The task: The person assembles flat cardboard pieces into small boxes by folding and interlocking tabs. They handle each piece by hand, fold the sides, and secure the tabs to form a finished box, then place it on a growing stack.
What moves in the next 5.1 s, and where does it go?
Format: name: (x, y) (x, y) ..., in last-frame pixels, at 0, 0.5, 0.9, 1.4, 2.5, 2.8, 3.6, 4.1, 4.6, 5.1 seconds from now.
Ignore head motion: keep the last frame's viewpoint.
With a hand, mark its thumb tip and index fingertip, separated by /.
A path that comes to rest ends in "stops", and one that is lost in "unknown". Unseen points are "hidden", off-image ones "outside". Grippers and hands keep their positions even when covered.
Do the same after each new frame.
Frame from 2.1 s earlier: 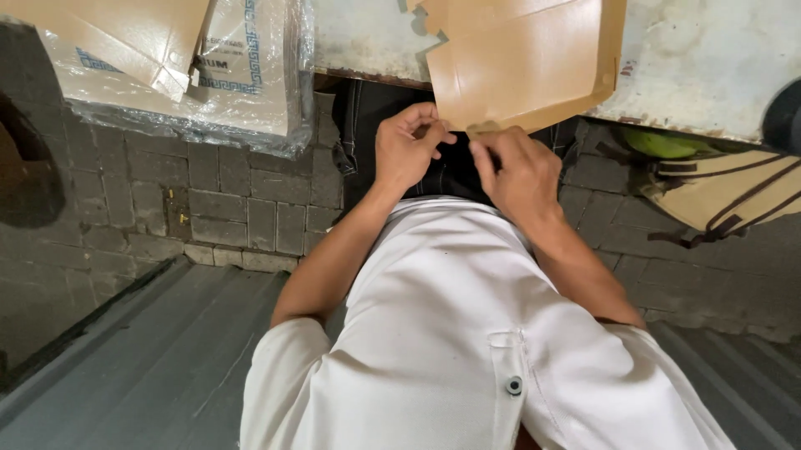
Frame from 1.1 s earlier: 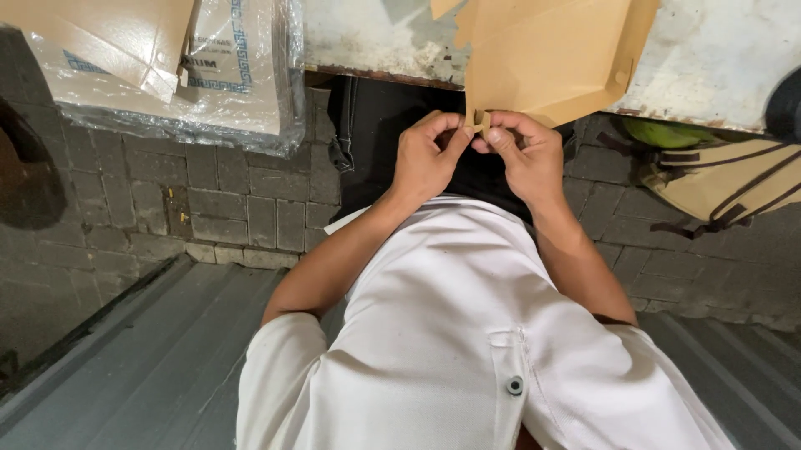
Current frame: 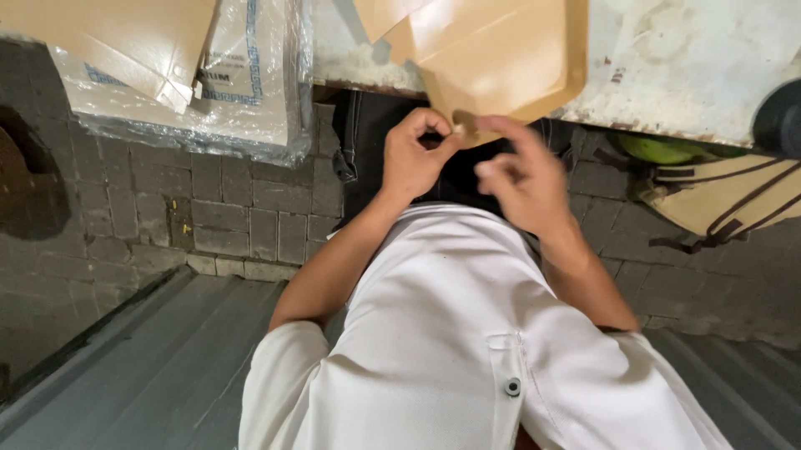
brown cardboard box blank: (488, 44) (478, 46) (446, 46) (449, 58) (469, 22) outside outside outside (510, 3) outside
left hand: (460, 133)/(444, 130) (402, 132)/(388, 123) (520, 66)/(507, 52) (482, 130)/(494, 104) (456, 76)/(446, 70) (470, 96)/(476, 97) (467, 99)/(470, 98) (460, 102)/(464, 87) (424, 54)/(412, 24) (480, 124)/(483, 69)
right hand: (492, 155)/(499, 116) (525, 107)/(568, 49) (495, 145)/(523, 74) (533, 99)/(543, 75) (490, 102)/(483, 96) (502, 79)/(490, 86) (475, 76)/(474, 63) (474, 77)/(455, 67) (440, 100)/(454, 70) (547, 59)/(562, 2)

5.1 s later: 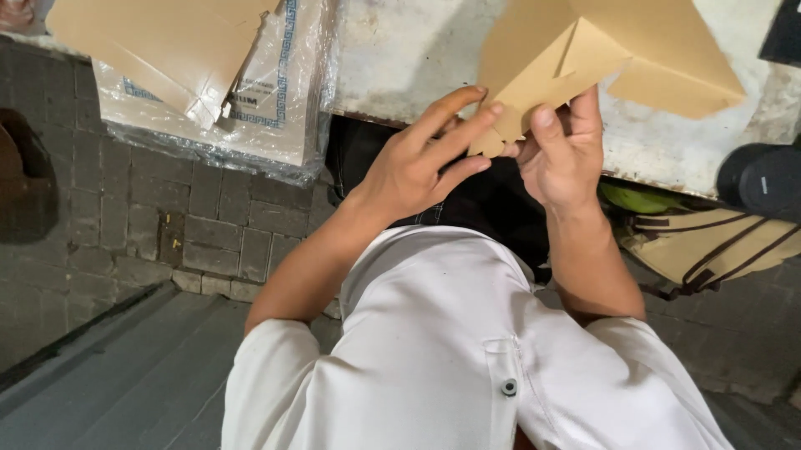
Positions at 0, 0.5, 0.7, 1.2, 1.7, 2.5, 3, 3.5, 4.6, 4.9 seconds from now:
brown cardboard box blank: (595, 50) (574, 62) (525, 65) (541, 72) (530, 73) (556, 71) (463, 57) (433, 30) (474, 86) (477, 80)
left hand: (486, 157)/(493, 112) (483, 160)/(494, 112) (483, 152)/(484, 127) (466, 133)/(447, 136) (464, 133)/(450, 138) (470, 142)/(470, 107) (356, 96)/(377, 58) (429, 104)/(409, 82) (472, 128)/(477, 129) (453, 115)/(467, 132)
right hand: (543, 110)/(557, 66) (538, 120)/(543, 89) (526, 124)/(517, 104) (500, 136)/(494, 136) (488, 135)/(484, 139) (489, 139)/(476, 126) (490, 145)/(500, 121) (520, 128)/(528, 100) (481, 134)/(480, 128) (486, 119)/(478, 122)

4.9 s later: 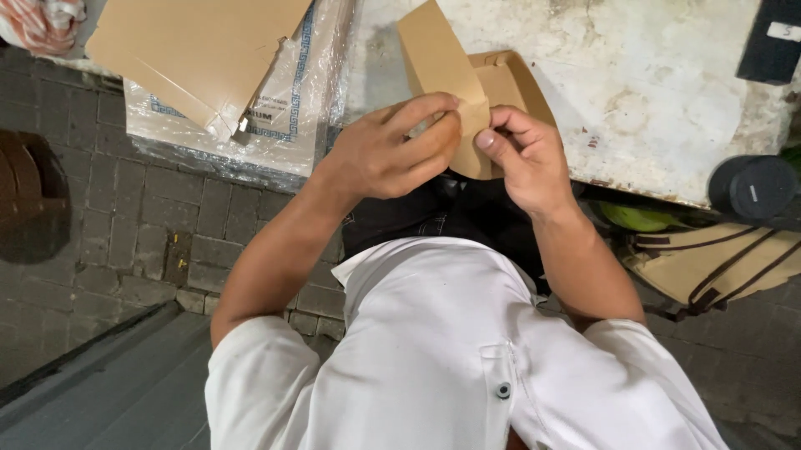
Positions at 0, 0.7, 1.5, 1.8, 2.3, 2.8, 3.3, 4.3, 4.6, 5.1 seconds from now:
brown cardboard box blank: (469, 90) (480, 95) (482, 92) (485, 91) (475, 95) (464, 105) (478, 105) (505, 79) (504, 86) (498, 88)
left hand: (448, 119)/(461, 135) (444, 101)/(438, 137) (443, 141)/(444, 153) (445, 147)/(439, 154) (449, 163)/(454, 162) (441, 124)/(439, 105) (469, 113)/(475, 94) (459, 136)/(463, 133) (456, 110)/(454, 113) (461, 115)/(450, 117)
right hand: (479, 128)/(472, 131) (471, 130)/(464, 134) (467, 140)/(474, 124) (471, 138)/(475, 125) (462, 140)/(471, 114) (450, 161)/(455, 133) (445, 134)/(448, 132) (503, 119)/(500, 121) (491, 124)/(496, 95) (482, 134)/(488, 106)

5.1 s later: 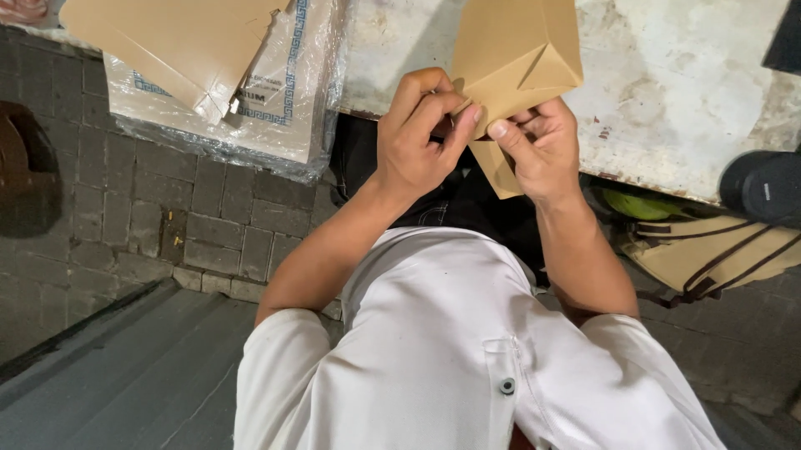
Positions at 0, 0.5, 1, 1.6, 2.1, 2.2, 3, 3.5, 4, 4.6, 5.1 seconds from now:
brown cardboard box blank: (516, 77) (520, 91) (512, 104) (461, 142) (470, 97) (481, 103) (492, 85) (493, 74) (480, 69) (473, 72) (465, 64)
left hand: (474, 107)/(462, 109) (472, 116)/(482, 96) (481, 128)/(474, 93) (423, 108)/(439, 47) (420, 140)/(408, 74) (407, 143)/(408, 67) (408, 120)/(385, 44) (466, 146)/(448, 75) (408, 130)/(381, 43) (469, 153)/(431, 71) (459, 154)/(424, 69)
right hand: (495, 125)/(502, 95) (498, 132)/(505, 102) (488, 141)/(479, 114) (509, 129)/(545, 38) (526, 102)/(536, 65) (535, 116)/(545, 61) (539, 113)/(578, 55) (476, 173)/(561, 83) (531, 127)/(539, 96) (488, 139)/(478, 125) (493, 129)/(471, 115)

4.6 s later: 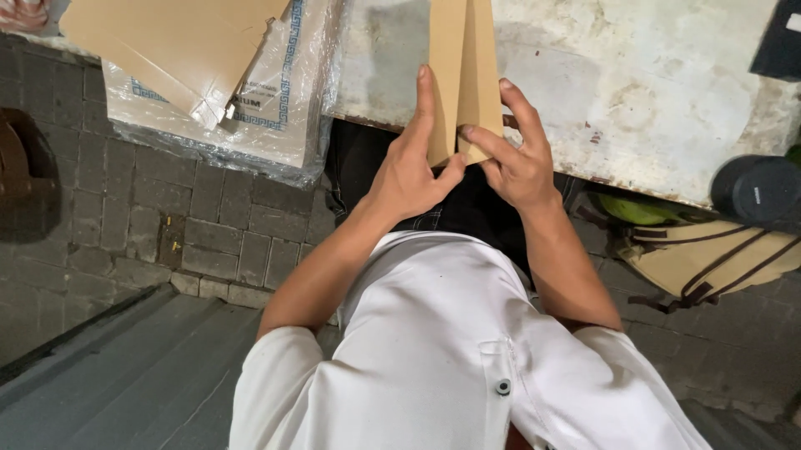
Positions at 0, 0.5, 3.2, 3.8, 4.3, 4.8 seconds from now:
brown cardboard box blank: (173, 40) (173, 40) outside outside outside (418, 96)
left hand: (460, 155)/(421, 74) (450, 155)/(415, 72) outside (259, 32)/(250, 18) outside/(252, 41) (486, 147)/(486, 140)
right hand: (479, 140)/(469, 127) (485, 131)/(462, 117) (635, 431)/(616, 433) (528, 160)/(521, 153) (472, 183)/(463, 175) (486, 146)/(467, 127)

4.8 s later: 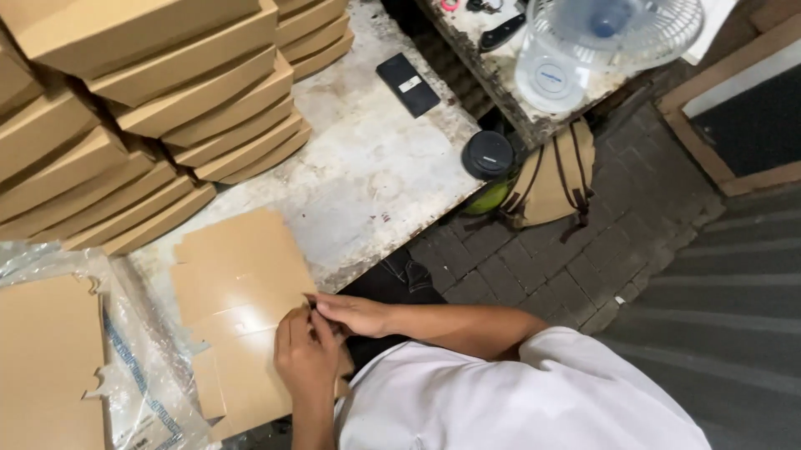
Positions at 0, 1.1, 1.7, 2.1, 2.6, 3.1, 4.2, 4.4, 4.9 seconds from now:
brown cardboard box blank: (250, 319) (309, 289) (301, 280) (309, 277) (323, 279) (313, 281) (291, 289) (292, 289) (298, 289)
left hand: (311, 312)/(309, 307) (275, 365)/(262, 360) (263, 378)/(263, 369) (301, 360)/(286, 352) (303, 341)/(317, 357) (279, 340)/(300, 360) (362, 332)/(352, 333) (365, 338)/(351, 334) (273, 384)/(260, 392)
right hand: (321, 303)/(304, 300) (383, 272)/(378, 261) (387, 269)/(378, 264) (381, 286)/(376, 280) (372, 292)/(381, 299) (371, 286)/(380, 302) (376, 313)/(365, 307) (371, 319)/(361, 311) (365, 311)/(366, 301)

